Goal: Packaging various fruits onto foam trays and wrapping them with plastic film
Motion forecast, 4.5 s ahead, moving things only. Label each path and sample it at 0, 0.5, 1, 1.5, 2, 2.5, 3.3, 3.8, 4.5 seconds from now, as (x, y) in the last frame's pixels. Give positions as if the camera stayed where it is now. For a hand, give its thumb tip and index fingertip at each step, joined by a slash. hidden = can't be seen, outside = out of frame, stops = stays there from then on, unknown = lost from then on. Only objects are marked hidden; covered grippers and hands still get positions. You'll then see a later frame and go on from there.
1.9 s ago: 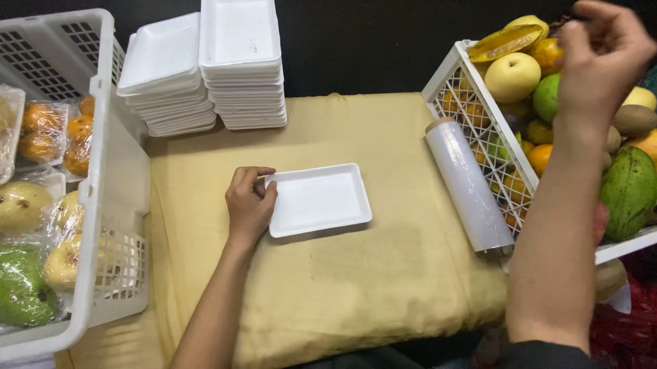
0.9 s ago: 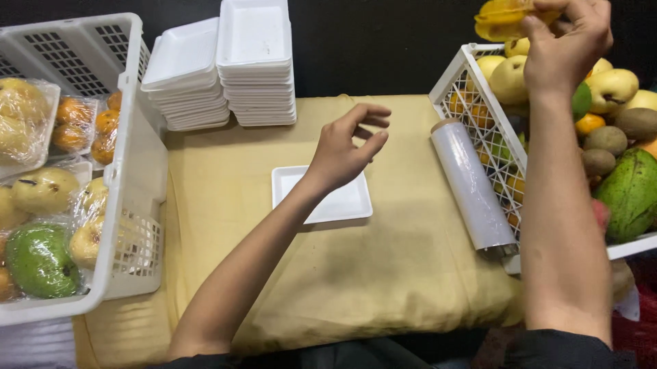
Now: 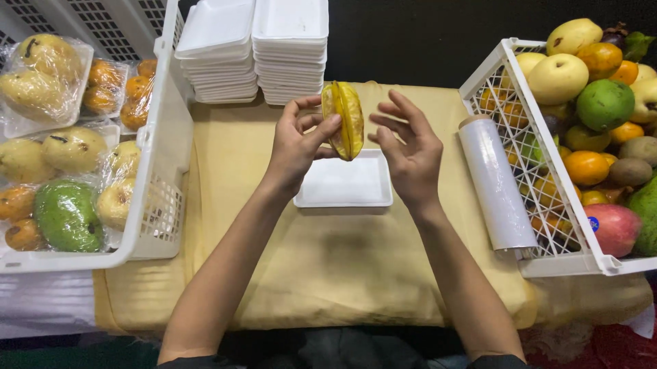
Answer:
yellow starfruit: (343, 120) (320, 157) (313, 170) (312, 170) (311, 170) (312, 169) (321, 166) (328, 171) (328, 171)
orange with brown blemishes: (600, 58) (600, 58) (600, 58) (600, 58) (600, 58) (600, 58) (600, 58) (621, 39) (397, 107)
left hand: (337, 117)/(321, 99) (314, 152)/(306, 143) (303, 163)/(300, 159) (303, 161)/(300, 157) (303, 163)/(301, 156) (303, 162)/(301, 153) (314, 164)/(312, 142) (344, 159)/(342, 137) (396, 135)/(396, 77)
right hand: (381, 128)/(392, 92) (330, 153)/(333, 138) (321, 166)/(323, 154) (320, 165)/(321, 157) (321, 164)/(323, 154) (492, 53)/(494, 39) (626, 52)/(644, 39) (627, 28)/(645, 20) (412, 89)/(399, 83)

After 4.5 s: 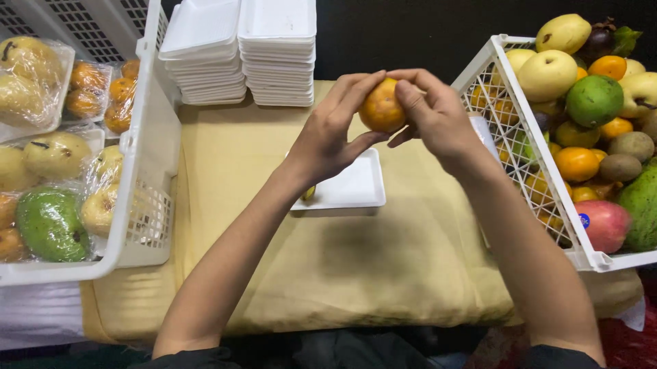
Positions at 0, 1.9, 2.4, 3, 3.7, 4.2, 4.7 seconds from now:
orange with brown blemishes: (384, 106) (337, 161) (341, 162) (349, 161) (345, 160) (345, 160) (341, 164)
bright orange: (576, 164) (576, 164) (576, 164) (576, 164) (584, 147) (499, 144) (372, 176)
left hand: (385, 133)/(383, 74) (330, 182)/(333, 146) (333, 183)/(336, 145) (347, 180)/(352, 145) (411, 188)/(421, 150) (437, 179)/(465, 122) (342, 187)/(355, 147)
right hand: (400, 86)/(387, 80) (460, 153)/(467, 117) unknown

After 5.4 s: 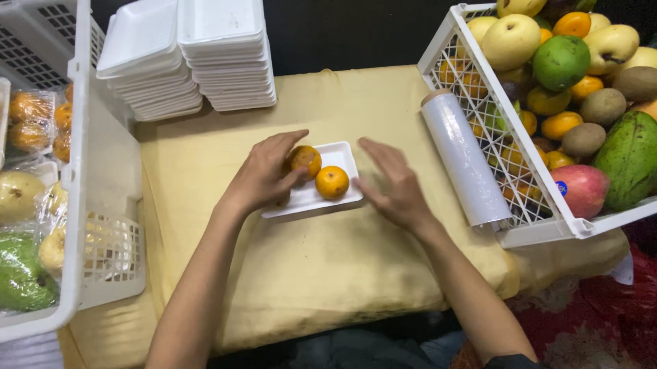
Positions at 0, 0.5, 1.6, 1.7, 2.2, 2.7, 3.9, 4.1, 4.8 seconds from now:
roll of plastic film: (465, 160) (439, 161) (391, 130) (386, 136) (372, 121) (391, 106) (403, 90) (395, 95) (372, 112)
left hand: (304, 172)/(307, 134) (326, 160)/(328, 131) (330, 129)/(336, 139) (320, 127)/(328, 136) (359, 181)/(351, 175) (347, 176)/(346, 171) (335, 196)/(333, 194) (333, 198)/(333, 186) (309, 127)/(320, 141)
right hand: (361, 177)/(366, 140) (450, 167)/(459, 142) (382, 167)/(409, 113) (374, 168)/(406, 111) (361, 165)/(407, 93) (374, 139)/(419, 72) (386, 114)/(452, 54) (378, 118)/(441, 59) (352, 142)/(388, 92)

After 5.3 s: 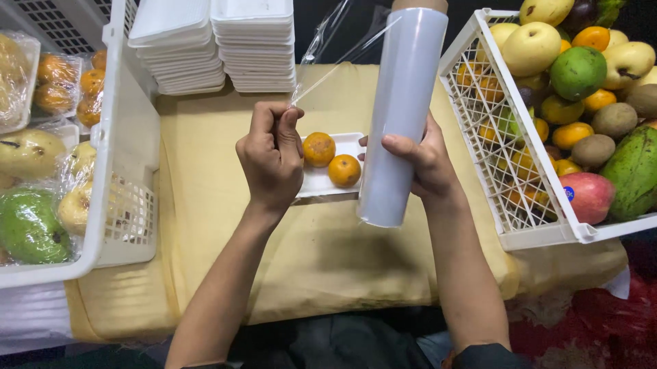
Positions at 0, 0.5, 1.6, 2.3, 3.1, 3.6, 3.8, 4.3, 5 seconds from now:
roll of plastic film: (402, 113) (403, 117) (409, 106) (388, 104) (387, 105) (384, 116) (387, 119) (397, 134) (400, 143)
left hand: (287, 112)/(298, 121) (264, 115)/(274, 124) (365, 211)/(352, 189) (308, 180)/(306, 168) (251, 156)/(236, 171) (213, 157)/(203, 175) (209, 158)/(199, 179) (211, 179)/(203, 198) (231, 205)/(218, 205)
right hand: (373, 145)/(390, 115) (378, 144)/(393, 113) (394, 117)/(397, 95) (389, 118)/(413, 54) (376, 124)/(402, 76) (371, 131)/(406, 74) (374, 131)/(409, 77) (390, 124)/(400, 95) (392, 139)/(393, 110)

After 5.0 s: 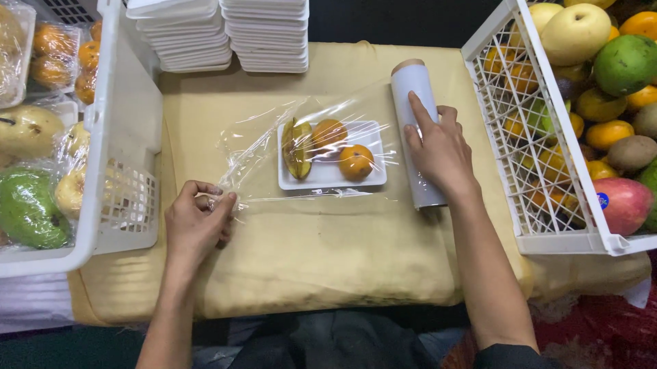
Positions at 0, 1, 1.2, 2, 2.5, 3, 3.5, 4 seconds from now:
white foam tray: (332, 156) (332, 156) (329, 153) (328, 145) (333, 133) (348, 137) (366, 108) (359, 75)
yellow starfruit: (298, 149) (298, 149) (297, 140) (288, 128) (295, 122) (305, 131) (307, 111) (276, 91)
orange with brown blemishes: (330, 137) (330, 137) (328, 135) (326, 122) (335, 114) (344, 117) (352, 81) (332, 38)
bright orange: (356, 162) (356, 162) (353, 160) (354, 153) (363, 148) (373, 148) (395, 118) (391, 80)
roll of plastic film: (422, 134) (416, 134) (416, 134) (416, 134) (416, 134) (416, 134) (411, 152) (387, 149)
left hand: (234, 194)/(220, 194) (314, 144)/(278, 124) (312, 144)/(279, 125) (307, 134)/(274, 99) (315, 129)/(284, 97) (312, 132)/(310, 123) (306, 116)/(313, 96) (275, 95)/(280, 65)
right hand: (411, 128)/(414, 96) (364, 123)/(384, 101) (357, 133)/(375, 115) (382, 129)/(383, 103) (394, 124)/(394, 93) (433, 129)/(446, 98) (413, 126)/(410, 107) (447, 94)/(423, 86)

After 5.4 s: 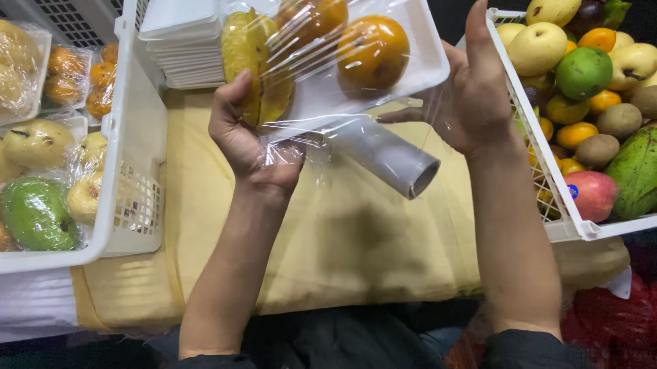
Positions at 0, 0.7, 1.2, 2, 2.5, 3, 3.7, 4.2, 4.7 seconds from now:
white foam tray: (341, 56) (314, 49) (349, 57) (353, 63) (348, 87) (365, 73) (361, 48) (432, 100) (413, 136)
yellow starfruit: (257, 68) (223, 60) (245, 68) (267, 68) (285, 93) (302, 74) (273, 50) (378, 101) (367, 149)
orange with brown blemishes: (312, 16) (276, 19) (302, 30) (329, 31) (327, 61) (351, 49) (337, 28) (429, 71) (402, 119)
bright orange: (372, 53) (349, 35) (375, 43) (392, 54) (372, 88) (400, 76) (409, 40) (474, 106) (444, 139)
roll of plastic film: (370, 144) (341, 141) (321, 184) (321, 184) (321, 184) (324, 172) (344, 164) (258, 144) (225, 135)
left hand: (247, 76)/(252, 52) (215, 68)/(215, 39) (234, 73)/(242, 42) (264, 73)/(274, 68) (286, 91)/(303, 87) (327, 164)/(282, 139) (335, 154)/(331, 159) (257, 143)/(259, 142) (207, 123)/(245, 130)
right hand: (474, 17)/(382, 28) (362, 135)/(347, 120) (465, 54)/(376, 57) (454, 28)/(380, 21) (412, 67)/(347, 61) (436, 64)/(380, 44) (467, 10)/(408, 6) (504, 85)/(477, 80) (468, 122)/(426, 111)

